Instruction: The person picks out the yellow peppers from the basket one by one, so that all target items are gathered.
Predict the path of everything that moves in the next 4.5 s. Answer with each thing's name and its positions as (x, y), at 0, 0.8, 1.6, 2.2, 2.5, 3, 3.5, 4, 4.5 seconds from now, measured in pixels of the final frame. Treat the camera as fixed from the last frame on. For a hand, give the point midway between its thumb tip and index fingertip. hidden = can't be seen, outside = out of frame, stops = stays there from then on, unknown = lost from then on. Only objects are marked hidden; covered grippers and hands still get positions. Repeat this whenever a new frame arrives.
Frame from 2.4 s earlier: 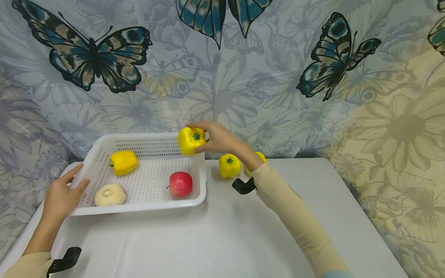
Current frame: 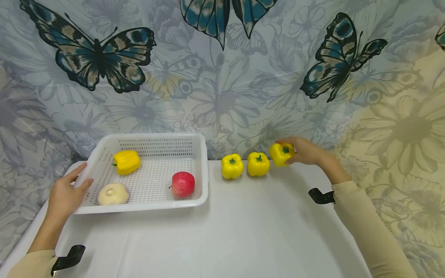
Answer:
yellow bell pepper: (282, 154) (282, 163) stops
right hand: (288, 153) (288, 161) (289, 160) (288, 153) (283, 146) (267, 140) (247, 138) (220, 137) (196, 143)

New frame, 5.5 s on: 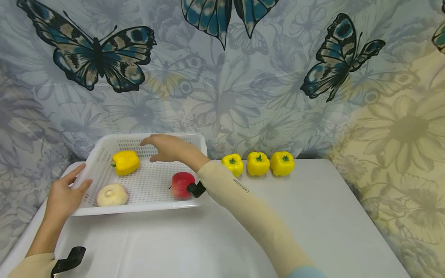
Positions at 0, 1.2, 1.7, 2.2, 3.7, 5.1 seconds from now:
yellow bell pepper: (126, 163) (123, 167) (126, 170) (124, 165) (179, 153) (298, 147)
right hand: (150, 155) (120, 167) (126, 169) (122, 163) (182, 153) (302, 148)

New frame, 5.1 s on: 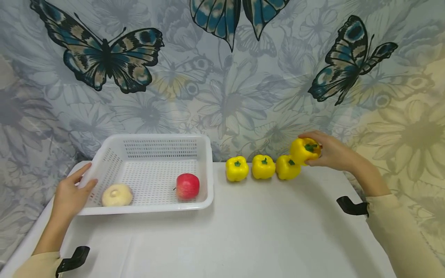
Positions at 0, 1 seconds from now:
yellow bell pepper: (305, 151) (316, 164)
right hand: (309, 151) (321, 164)

